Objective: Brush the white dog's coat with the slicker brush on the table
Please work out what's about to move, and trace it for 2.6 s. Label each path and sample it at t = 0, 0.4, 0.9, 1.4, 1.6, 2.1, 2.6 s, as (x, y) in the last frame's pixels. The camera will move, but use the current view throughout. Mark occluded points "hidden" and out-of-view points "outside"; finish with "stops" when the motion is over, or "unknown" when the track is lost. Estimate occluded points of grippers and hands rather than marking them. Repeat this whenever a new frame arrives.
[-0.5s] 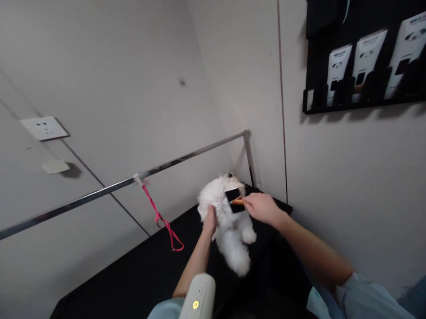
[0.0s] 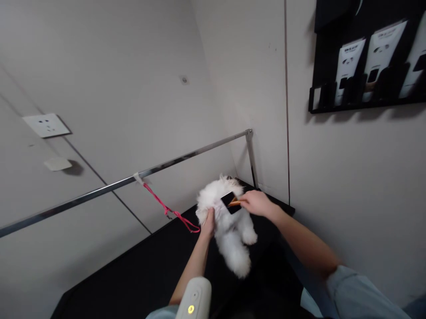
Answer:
black slicker brush with orange handle: (232, 203) (239, 200) (224, 209) (237, 202) (223, 213) (242, 191) (223, 210)

